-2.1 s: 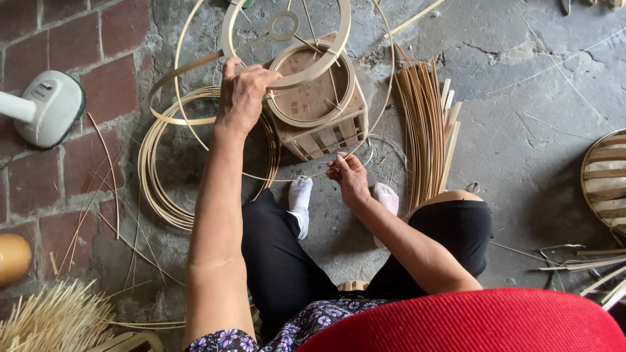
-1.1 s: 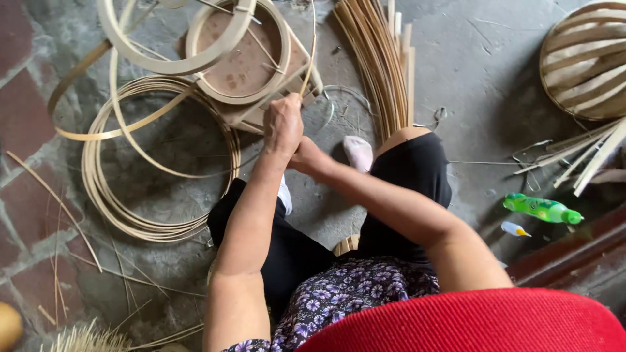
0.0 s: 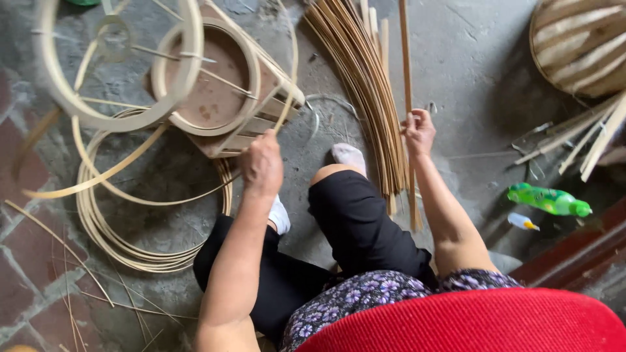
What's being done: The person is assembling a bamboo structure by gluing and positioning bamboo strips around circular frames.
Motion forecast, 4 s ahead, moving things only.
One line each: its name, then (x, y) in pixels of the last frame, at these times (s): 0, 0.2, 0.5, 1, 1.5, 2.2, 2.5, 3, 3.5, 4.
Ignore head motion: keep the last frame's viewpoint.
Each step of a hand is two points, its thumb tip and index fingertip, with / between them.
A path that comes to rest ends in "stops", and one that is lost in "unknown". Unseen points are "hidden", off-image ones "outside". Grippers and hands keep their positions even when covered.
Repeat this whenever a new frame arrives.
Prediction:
round wooden lampshade frame with metal spokes: (156, 54) (156, 54) (156, 54) (156, 54) (156, 54) (137, 66) (141, 67) (138, 67) (141, 73) (143, 76)
large thin bamboo hoop: (184, 90) (172, 85) (187, 108) (198, 118) (183, 111) stops
long flat bamboo strip: (408, 103) (394, 95) (357, 118) (359, 141) (376, 134) (359, 136) (347, 138) (348, 143) (363, 152) (364, 159)
left hand: (269, 135)/(270, 136) (271, 133)/(274, 141) (275, 137)/(279, 142) (273, 140)/(276, 144) (180, 114)/(159, 100) (160, 105)/(154, 86) (162, 104)/(157, 86) (163, 105)/(157, 87) (183, 103)/(162, 95) (178, 102)/(163, 101)
right hand: (408, 114)/(410, 113) (405, 106)/(402, 104) (368, 127)/(363, 117) (347, 140)/(349, 128) (360, 135)/(358, 121) (275, 116)/(265, 100) (275, 121)/(266, 101) (270, 121)/(262, 103) (272, 127)/(265, 111) (267, 128)/(265, 114)

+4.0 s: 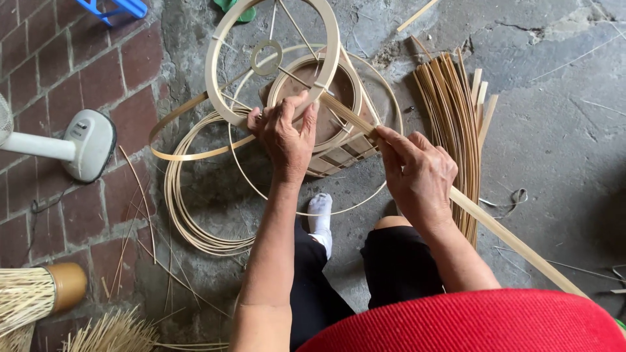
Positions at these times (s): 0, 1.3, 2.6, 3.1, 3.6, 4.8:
round wooden lampshade frame with metal spokes: (287, 76) (284, 74) (293, 77) (296, 73) (295, 74) (320, 61)
long flat bamboo strip: (458, 198) (449, 189) (416, 203) (412, 201) (411, 203) (427, 174)
left hand: (315, 102)/(305, 99) (314, 103)/(303, 98) (315, 116)/(300, 112) (317, 118)/(301, 116) (314, 121)/(298, 118) (313, 105)/(310, 100)
right hand: (379, 143)/(380, 131) (351, 121)/(348, 105) (349, 146)/(343, 122) (349, 149)/(343, 126) (346, 152)/(342, 129) outside

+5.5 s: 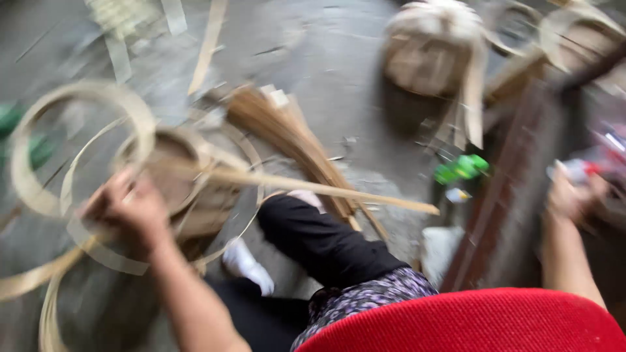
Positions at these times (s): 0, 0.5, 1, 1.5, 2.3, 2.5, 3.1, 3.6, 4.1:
round wooden lampshade frame with metal spokes: (112, 156) (87, 158) (74, 165) stops
long flat bamboo strip: (293, 185) (279, 178) (253, 177) stops
small glue bottle with red nozzle: (573, 171) (291, 97) (141, 142) (119, 146) (108, 149) (106, 150) (104, 156) stops
left hand: (140, 178)/(133, 174) (138, 165)/(125, 168) (128, 166)/(113, 170) (129, 164)/(115, 167) stops
right hand: (536, 164)/(559, 159) (300, 109)/(294, 84) (171, 144)/(152, 123) (155, 141)/(127, 126) (147, 142)/(119, 136) (145, 141)/(116, 136) (140, 149)/(117, 143) (141, 151)/(117, 144) (143, 146)/(124, 140)

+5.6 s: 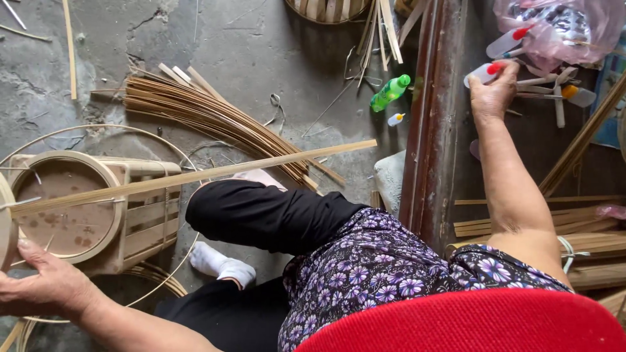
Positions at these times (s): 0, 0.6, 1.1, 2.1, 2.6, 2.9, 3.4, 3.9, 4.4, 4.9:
round wooden lampshade frame with metal spokes: (24, 213) outside stops
large thin bamboo hoop: (88, 223) (88, 223) (111, 267) (43, 261) (63, 255) (61, 267) (61, 271) (66, 284) stops
long flat bamboo strip: (196, 176) (211, 186) (210, 198) (203, 217) (220, 220) (235, 229) (227, 220) stops
left hand: (39, 257)/(10, 264) (30, 291)/(25, 291) (215, 270)/(208, 261) (148, 261)/(144, 248) (152, 260)/(147, 247) (150, 264)/(149, 257) (144, 262)/(136, 251) (144, 270)/(141, 262) (139, 275)/(139, 261) (141, 276)/(142, 263)
right hand: (471, 79)/(494, 63) (356, 168)/(334, 138) (303, 193)/(302, 185) (229, 188)/(224, 190) (184, 210)/(177, 207) (191, 207)/(182, 206) (172, 229)/(165, 228) (165, 227)/(162, 234) (157, 233)/(157, 239) (160, 235)/(156, 240)

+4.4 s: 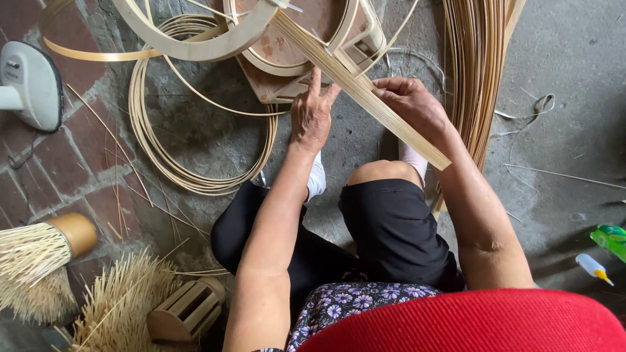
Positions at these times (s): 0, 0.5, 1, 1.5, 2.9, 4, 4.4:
large thin bamboo hoop: (282, 18) (282, 20) (282, 18) (286, 14) (286, 3) (291, 7) (292, 11)
long flat bamboo strip: (425, 149) (429, 153) (430, 149) (441, 144) (441, 144) (374, 185) (361, 192)
left hand: (325, 94)/(336, 82) (324, 95)/(335, 86) (322, 97)/(336, 88) (335, 131)/(343, 121) (211, 94)/(168, 51) (287, 132)/(304, 125) (290, 130)/(306, 120)
right hand: (375, 90)/(367, 89) (374, 93)/(366, 89) (375, 92)/(366, 86) (405, 43)/(403, 34) (377, 109)/(373, 113) (389, 105)/(385, 106) (390, 105)/(387, 105)

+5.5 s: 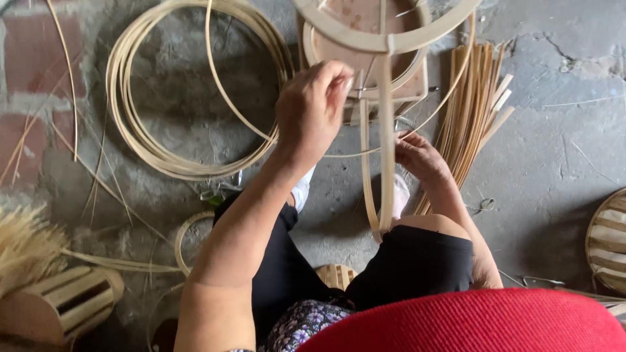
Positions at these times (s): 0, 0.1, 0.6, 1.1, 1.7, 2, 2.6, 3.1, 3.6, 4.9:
round wooden lampshade frame with metal spokes: (377, 22) (377, 22) (376, 40) (378, 43) (376, 46) (380, 46) (378, 46) (377, 46) (380, 44) (380, 49)
large thin bamboo hoop: (340, 37) (333, 40) (322, 54) (329, 55) (328, 56) (330, 56) (325, 58) stops
long flat bamboo strip: (385, 220) (385, 220) (385, 220) (397, 220) (400, 226) (401, 228) (400, 222) (393, 223) (394, 223) (399, 230)
left hand: (347, 75)/(344, 74) (346, 67)/(346, 70) (367, 35)/(368, 2) (377, 39)/(380, 8) stops
right hand: (399, 140)/(393, 138) (399, 139)/(393, 135) (398, 140)/(389, 134) (371, 139)/(360, 139) (367, 139)/(357, 142) (367, 139)/(356, 141) (390, 133)/(389, 136) (377, 106)/(382, 98) (364, 98)/(375, 89) (420, 125)/(419, 128)

